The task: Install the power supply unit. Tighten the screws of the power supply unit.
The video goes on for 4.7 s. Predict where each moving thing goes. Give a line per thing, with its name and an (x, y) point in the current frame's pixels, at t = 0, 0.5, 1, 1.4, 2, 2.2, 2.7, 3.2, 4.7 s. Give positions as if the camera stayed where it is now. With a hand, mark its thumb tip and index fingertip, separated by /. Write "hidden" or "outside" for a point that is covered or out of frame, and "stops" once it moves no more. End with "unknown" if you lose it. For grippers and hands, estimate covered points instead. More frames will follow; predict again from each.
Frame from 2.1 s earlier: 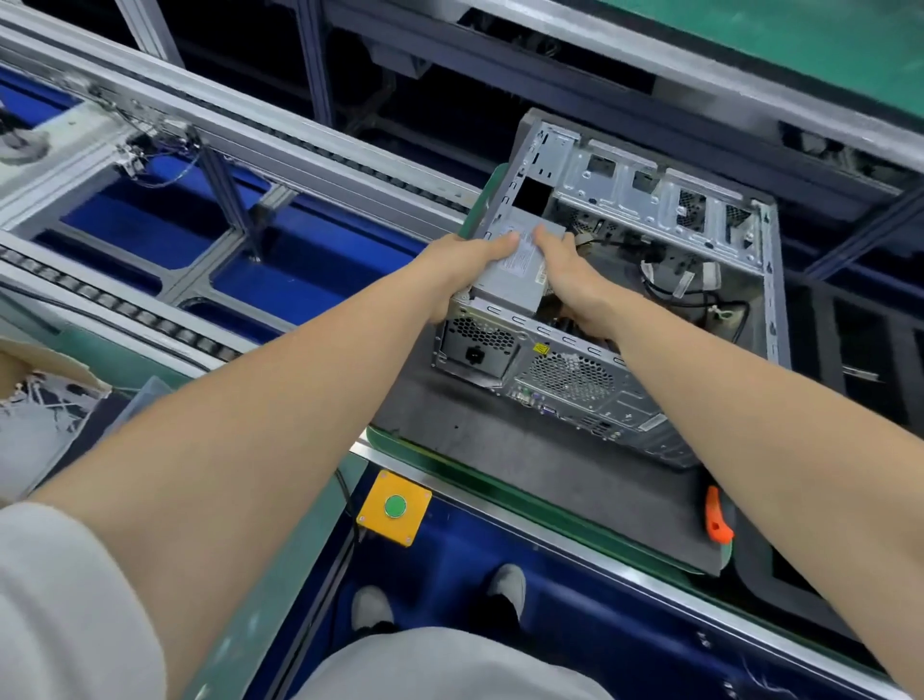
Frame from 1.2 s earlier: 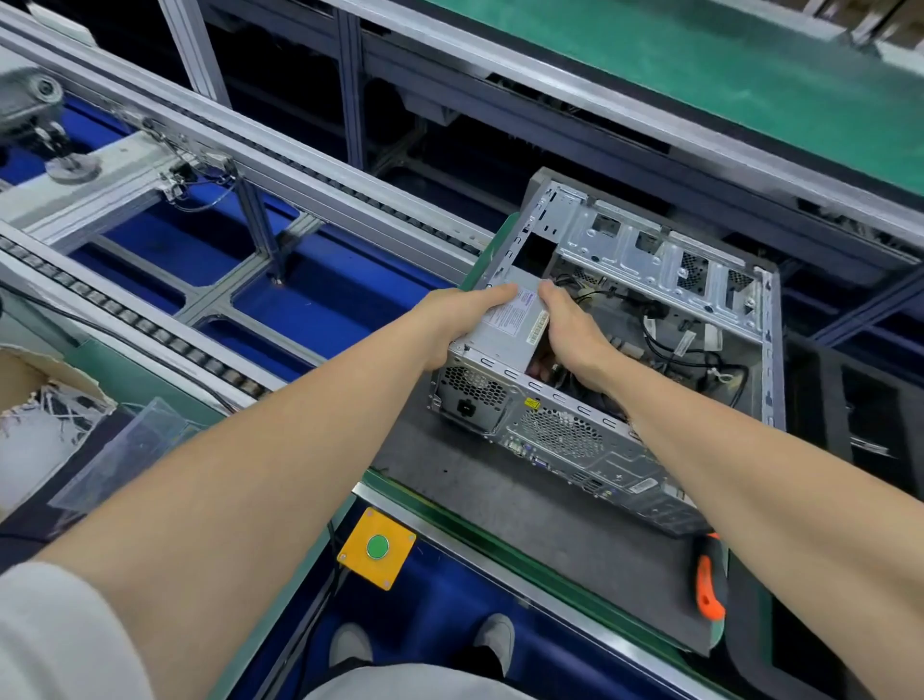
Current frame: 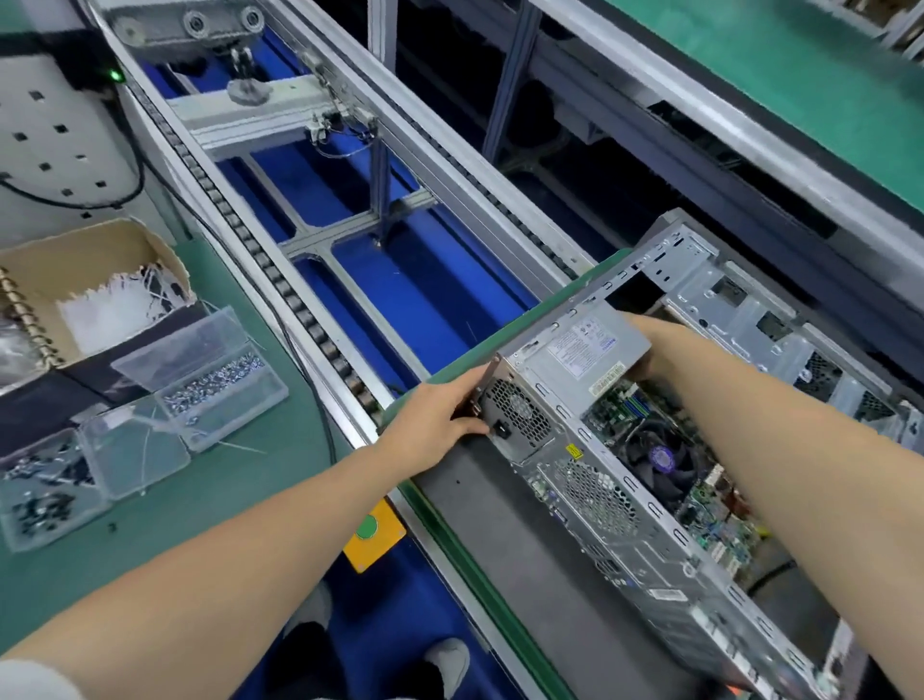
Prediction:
left hand: (490, 423)/(494, 368) (459, 414)/(496, 374) (478, 427)/(508, 378) (576, 321)/(609, 296) (584, 309)/(613, 304) (584, 330)/(619, 313) outside outside outside
right hand: (574, 337)/(583, 353) (576, 315)/(582, 338) (580, 320)/(572, 339) (616, 319)/(598, 341) (625, 338)/(610, 340) (659, 386)/(651, 376) outside outside outside

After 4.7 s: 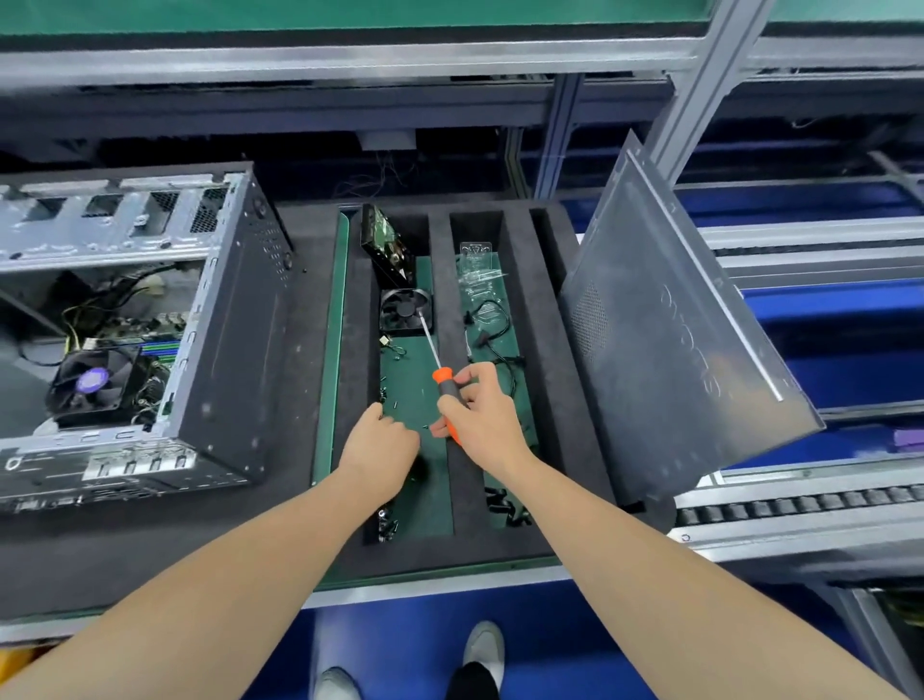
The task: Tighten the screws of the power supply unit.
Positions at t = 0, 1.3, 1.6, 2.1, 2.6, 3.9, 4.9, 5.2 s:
orange and black screwdriver: (446, 387) outside outside outside outside outside outside outside
left hand: (390, 464)/(396, 462) outside outside outside outside outside outside outside
right hand: (445, 399)/(456, 385) outside outside outside outside outside outside outside

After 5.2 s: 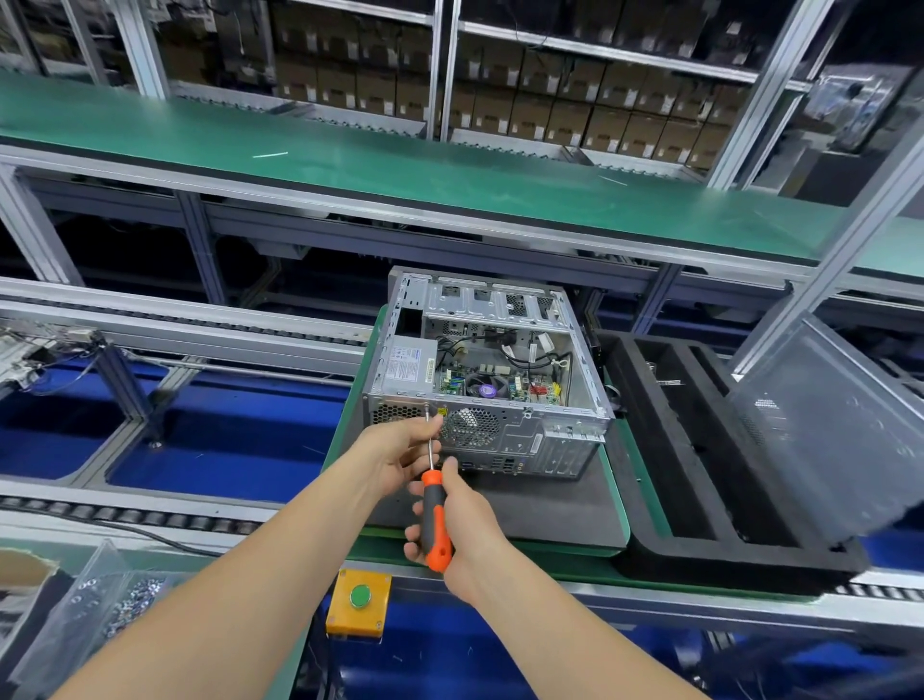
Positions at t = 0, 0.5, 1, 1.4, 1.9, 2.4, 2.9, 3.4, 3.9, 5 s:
orange and black screwdriver: (433, 497) (427, 501) (425, 499) (430, 502) (429, 500) (423, 489) (424, 496) (484, 490) (703, 464) (726, 485)
left hand: (446, 422)/(438, 427) (430, 428)/(443, 424) (441, 423)/(439, 425) (437, 412)/(433, 421) (458, 365)/(440, 334) (438, 371)/(439, 355) (440, 372)/(438, 354) (465, 350)/(457, 335) (677, 425)/(692, 421) (656, 455)/(657, 452)
right hand: (438, 456)/(403, 497) (418, 456)/(405, 493) (426, 461)/(404, 495) (408, 464)/(409, 494) (414, 463)/(421, 493) (431, 453)/(400, 477) (422, 447)/(404, 483) (492, 447)/(462, 477) (710, 431)/(688, 445) (718, 469)/(712, 484)

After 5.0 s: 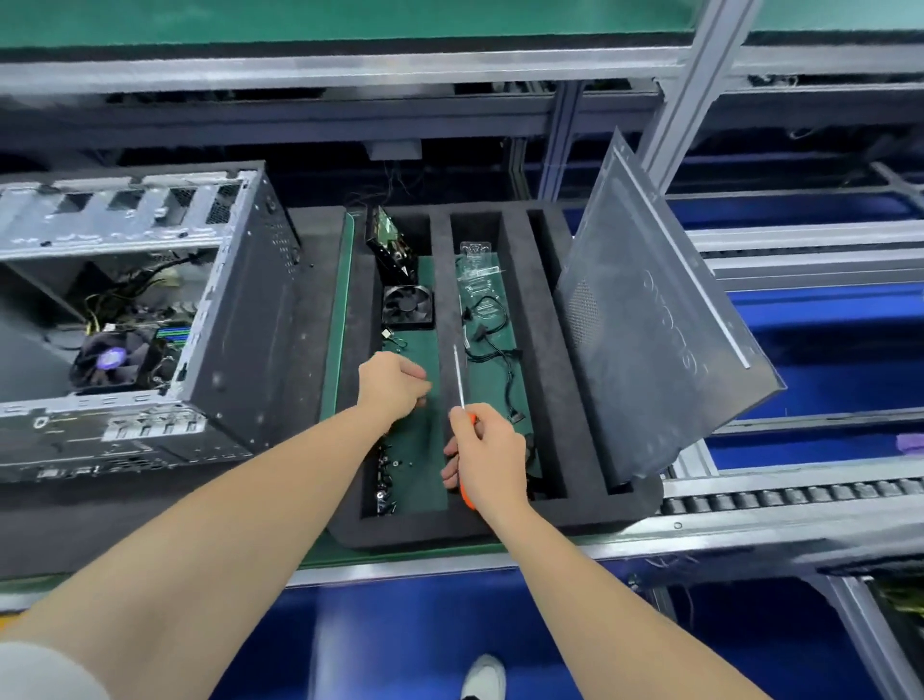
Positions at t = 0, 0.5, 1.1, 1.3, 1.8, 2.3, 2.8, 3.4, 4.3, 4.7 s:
orange and black screwdriver: (468, 430) (331, 333) outside outside outside outside outside outside outside outside
small metal screw: hidden (272, 214) outside outside outside outside outside outside outside outside
left hand: (420, 387)/(424, 381) (268, 215)/(278, 217) outside outside outside outside outside outside outside outside
right hand: (458, 410)/(451, 430) (302, 314)/(293, 325) outside outside outside outside outside outside outside outside

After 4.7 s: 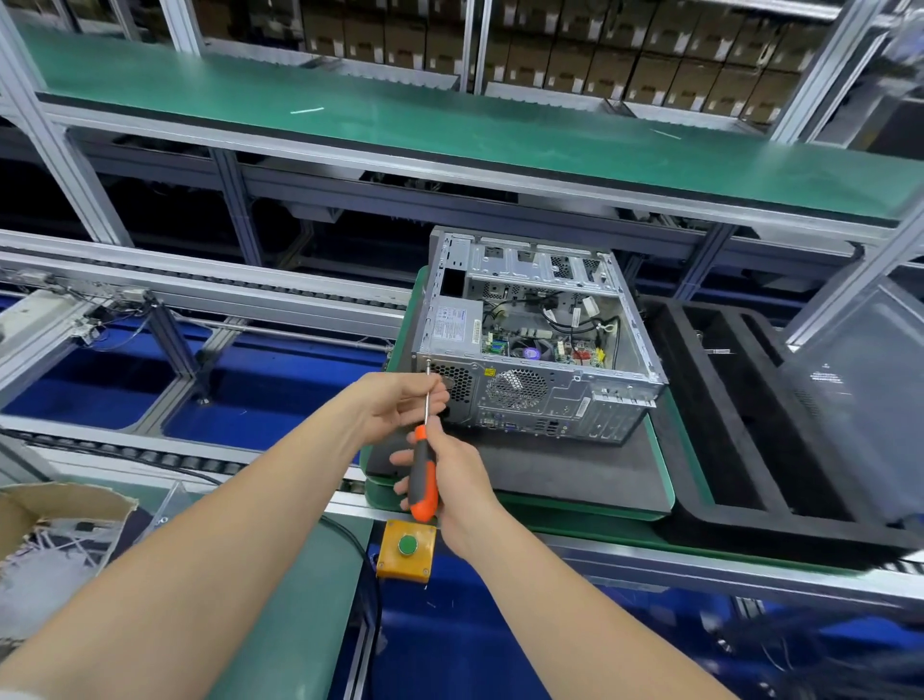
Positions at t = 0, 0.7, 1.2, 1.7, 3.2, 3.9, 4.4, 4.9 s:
orange and black screwdriver: (423, 452) (420, 449) (451, 460) (677, 416) (778, 448) (748, 378) (668, 372) (544, 433)
small metal screw: hidden hidden hidden hidden hidden (730, 304) (610, 304) (478, 355)
left hand: (437, 384)/(441, 387) (433, 383)/(439, 387) (478, 377)/(466, 379) (705, 377)/(725, 357) (708, 421)/(711, 426) (730, 299)/(722, 295) (607, 298)/(605, 296) (477, 352)/(478, 355)
right hand: (423, 416)/(406, 443) (401, 426)/(420, 437) (432, 433)/(427, 441) (664, 401)/(656, 403) (764, 447)/(760, 444) (741, 384)/(730, 377) (653, 384)/(682, 390) (531, 447)/(517, 440)

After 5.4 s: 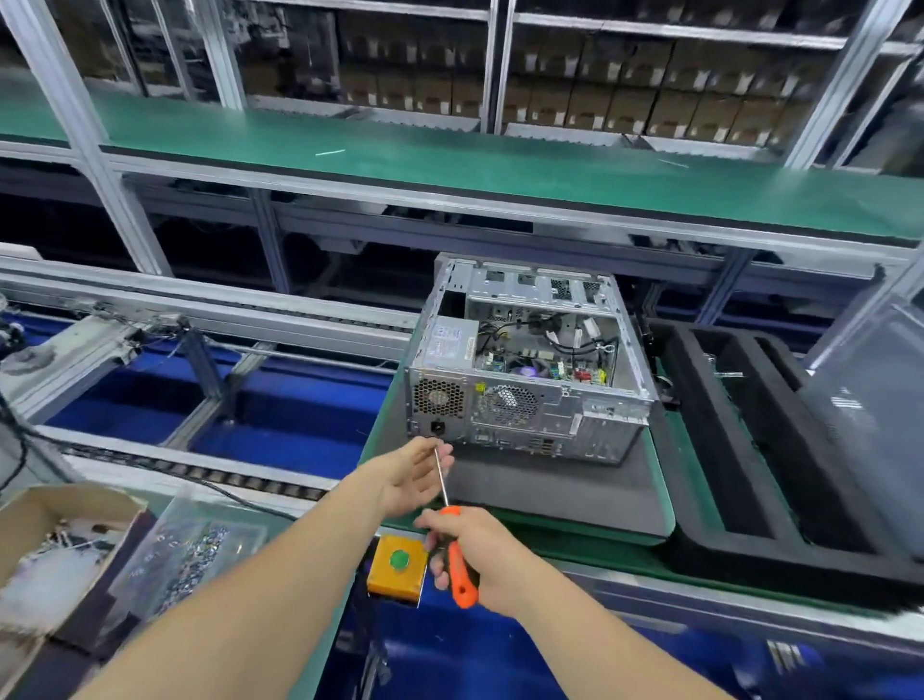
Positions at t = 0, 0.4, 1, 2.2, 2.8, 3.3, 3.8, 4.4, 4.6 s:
orange and black screwdriver: (453, 531) (456, 525) (457, 516) (463, 520) (465, 523) (467, 518) (466, 516) (459, 518) (459, 518)
small metal screw: (435, 446) (460, 444) stops
left hand: (442, 445)/(450, 450) (465, 449)/(471, 455) (461, 463)/(467, 462) (471, 467)/(460, 467) (448, 453)/(454, 446) (453, 452)/(454, 449) (452, 459)/(456, 451) (460, 462)/(454, 461) (456, 466)/(454, 469)
right hand: (419, 519)/(418, 533) (444, 519)/(453, 524) (449, 509)/(455, 515) (456, 507)/(451, 514) (457, 508)/(456, 514) (458, 503)/(455, 512) (458, 501)/(452, 511) (455, 503)/(444, 515) (458, 502)/(442, 512)

